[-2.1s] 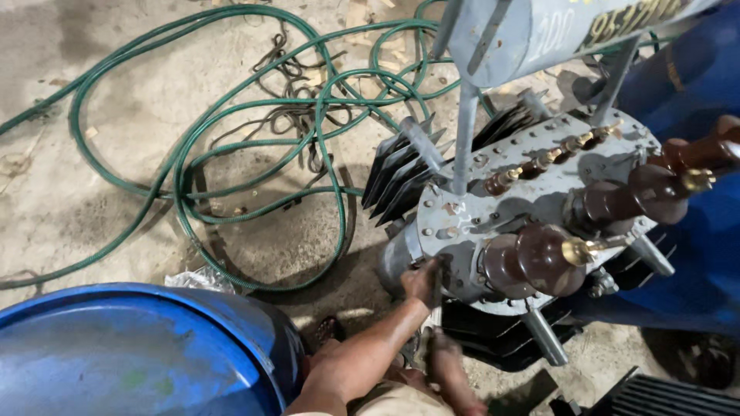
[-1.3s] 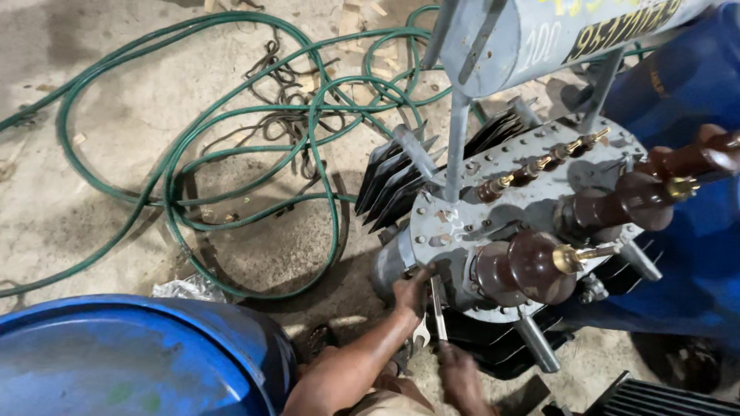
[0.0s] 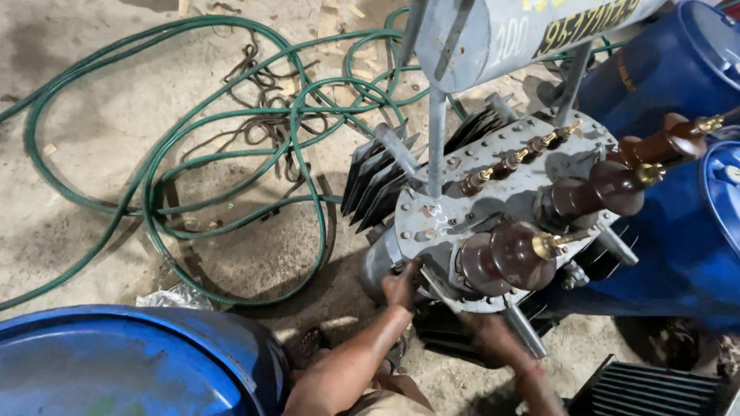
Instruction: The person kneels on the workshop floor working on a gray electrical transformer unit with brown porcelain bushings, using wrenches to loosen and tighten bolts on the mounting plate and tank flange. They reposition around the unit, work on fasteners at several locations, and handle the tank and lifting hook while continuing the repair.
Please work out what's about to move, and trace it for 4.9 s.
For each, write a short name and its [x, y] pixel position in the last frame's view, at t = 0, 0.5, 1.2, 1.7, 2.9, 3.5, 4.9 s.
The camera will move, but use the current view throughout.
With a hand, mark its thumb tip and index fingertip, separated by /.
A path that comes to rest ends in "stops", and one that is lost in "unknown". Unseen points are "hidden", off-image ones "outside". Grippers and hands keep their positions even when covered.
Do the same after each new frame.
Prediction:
long silver ring spanner: [451, 302] [452, 301] [428, 343] [450, 328] [430, 328] [438, 319] [433, 334]
short silver open-end spanner: hidden [402, 315] [384, 311] [372, 308] [382, 314] [385, 317] [384, 326]
left hand: [415, 260]/[413, 261] [413, 266]/[412, 276] [437, 324]/[426, 310] [392, 278]/[398, 279] [403, 270]/[409, 280] [401, 271]/[405, 288] [404, 279]/[408, 286]
right hand: [462, 318]/[463, 332] [473, 316]/[472, 323] [429, 387]/[427, 393] [461, 351]/[456, 367] [443, 346]/[445, 365] [456, 347]/[451, 356] [436, 355]/[435, 375]

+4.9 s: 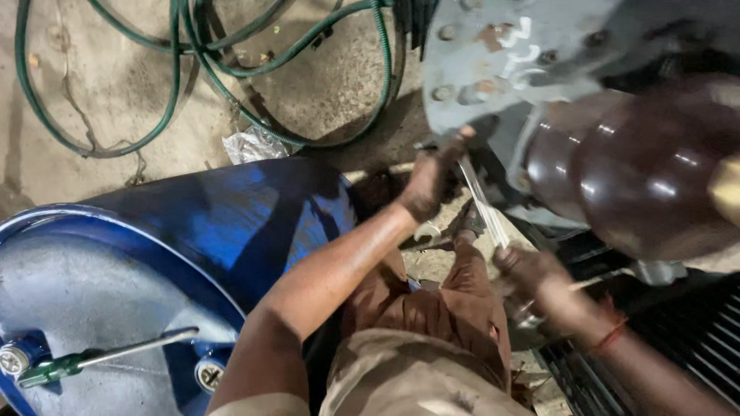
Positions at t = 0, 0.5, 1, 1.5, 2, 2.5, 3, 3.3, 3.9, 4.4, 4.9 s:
long silver ring spanner: [490, 222] [515, 190] [502, 226] [423, 220] [472, 180] [501, 163] [457, 184] [437, 171] [422, 134] [410, 143] [414, 136]
short silver open-end spanner: [427, 201] [423, 187] [427, 205] [427, 203] [407, 126] [418, 127] [394, 110] [403, 103] [408, 98] [399, 104] [410, 94]
left hand: [463, 138]/[472, 146] [459, 145]/[464, 120] [468, 131]/[475, 150] [454, 130]/[477, 145] [430, 81]/[439, 87] [450, 90]/[462, 91] [438, 99]/[445, 109] [446, 93]/[459, 91] [459, 87]/[462, 86] [458, 97]/[463, 97] [459, 104]/[466, 110]
right hand: [485, 252]/[481, 272] [541, 229]/[535, 233] [517, 248]/[520, 275] [404, 248]/[398, 265] [493, 224]/[481, 244] [498, 194]/[495, 205] [445, 217]/[447, 220] [406, 188]/[387, 192] [395, 148]/[387, 156] [385, 150]/[382, 157] [368, 147]/[367, 148]

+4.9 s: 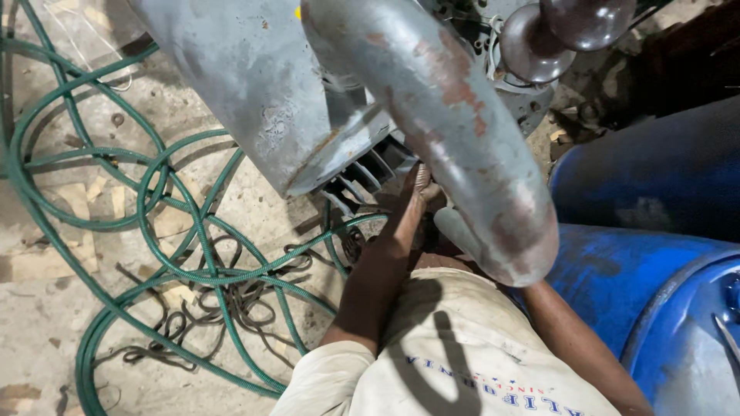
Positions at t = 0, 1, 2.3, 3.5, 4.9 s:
long silver ring spanner: [461, 176] [456, 169] [536, 176] [530, 158] [532, 169]
short silver open-end spanner: [433, 183] [418, 168] [432, 202] [455, 208] [448, 194]
left hand: [439, 145]/[444, 139] [403, 139]/[416, 135] [447, 180]/[451, 184] [467, 160]/[467, 165] [460, 144]/[459, 145]
right hand: [482, 207]/[475, 211] [471, 186]/[466, 182] [533, 176]/[536, 172] [517, 159]/[514, 153] [542, 181]/[552, 182]

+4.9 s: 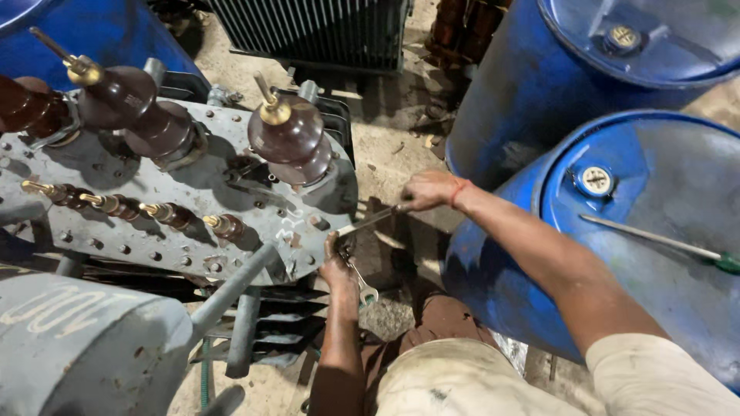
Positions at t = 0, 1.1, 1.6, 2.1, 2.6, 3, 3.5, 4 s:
long silver ring spanner: [387, 213] [382, 265] [377, 206] [385, 243] [379, 210] [385, 225] [379, 255] [363, 222]
short silver open-end spanner: [356, 273] [351, 274] [351, 273] [350, 272] [350, 277] [344, 261] [336, 283] [329, 303]
left hand: [331, 234]/[334, 233] [322, 234]/[328, 235] [323, 229]/[330, 229] [323, 233]/[329, 227] [328, 237]/[331, 234] [321, 212]/[326, 215] [338, 269]/[347, 265] [319, 270]/[321, 263]
right hand: [399, 216]/[410, 208] [396, 267]/[416, 270] [384, 201]/[401, 185] [403, 252]/[417, 243] [392, 209]/[408, 193] [381, 239]/[416, 226] [384, 253]/[390, 267] [358, 234]/[366, 223]

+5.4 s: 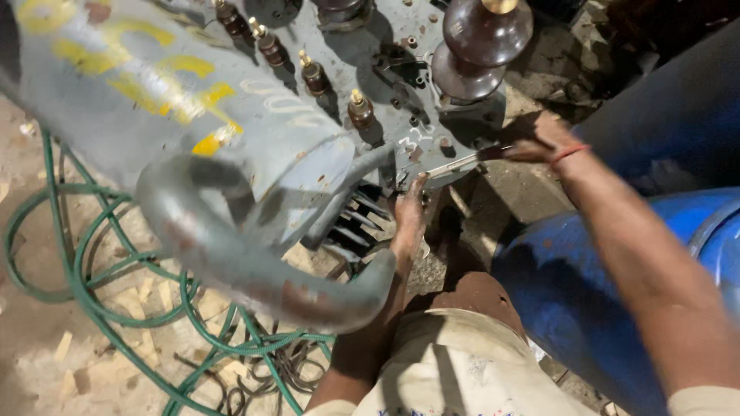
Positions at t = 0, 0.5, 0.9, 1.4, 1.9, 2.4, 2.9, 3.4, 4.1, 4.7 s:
long silver ring spanner: [483, 155] [490, 199] [479, 164] [461, 229] [480, 174] [463, 216] [481, 176] [473, 157] [468, 204] [434, 201]
short silver open-end spanner: [421, 225] [418, 226] hidden hidden hidden hidden hidden hidden [377, 228] [375, 227]
left hand: [421, 173]/[423, 170] [415, 181]/[424, 186] [418, 174]/[416, 173] [415, 170]/[421, 183] [417, 177]/[419, 194] [409, 161]/[421, 170] [418, 189]/[421, 206] [419, 154]/[421, 184] [386, 195]/[396, 188] [381, 192]/[385, 193]
right hand: [478, 151]/[491, 141] [504, 214]/[513, 204] [496, 168]/[511, 156] [468, 253]/[489, 260] [498, 178]/[512, 166] [475, 238]/[495, 246] [505, 174]/[528, 159] [480, 165]/[506, 144] [460, 195]/[464, 202] [424, 201]/[426, 201]

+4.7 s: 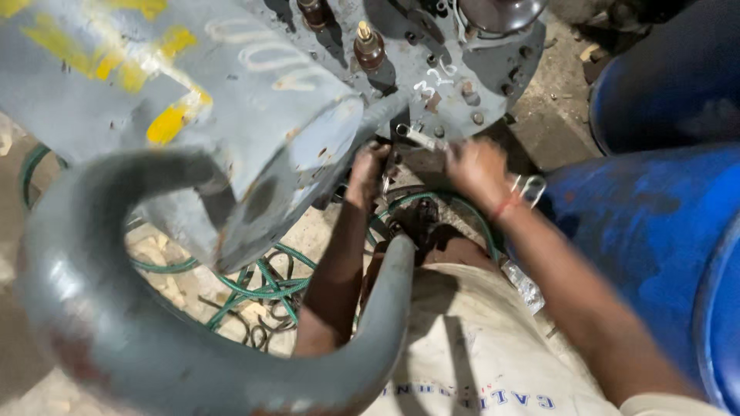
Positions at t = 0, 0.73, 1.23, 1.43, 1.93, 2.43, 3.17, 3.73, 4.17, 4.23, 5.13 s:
long silver ring spanner: [451, 150] hidden hidden hidden [471, 95] hidden hidden hidden hidden hidden hidden
left hand: [392, 141]/[397, 142] [389, 126]/[393, 123] [380, 106]/[382, 104] [375, 110]/[378, 109] [370, 111]/[376, 108] [390, 105]/[401, 102] [424, 132]/[432, 131] [427, 140]/[437, 138] [430, 134]/[439, 132] [432, 135]/[441, 134] [419, 102]/[428, 101]
right hand: [440, 150]/[441, 150] [405, 104]/[420, 102] unknown

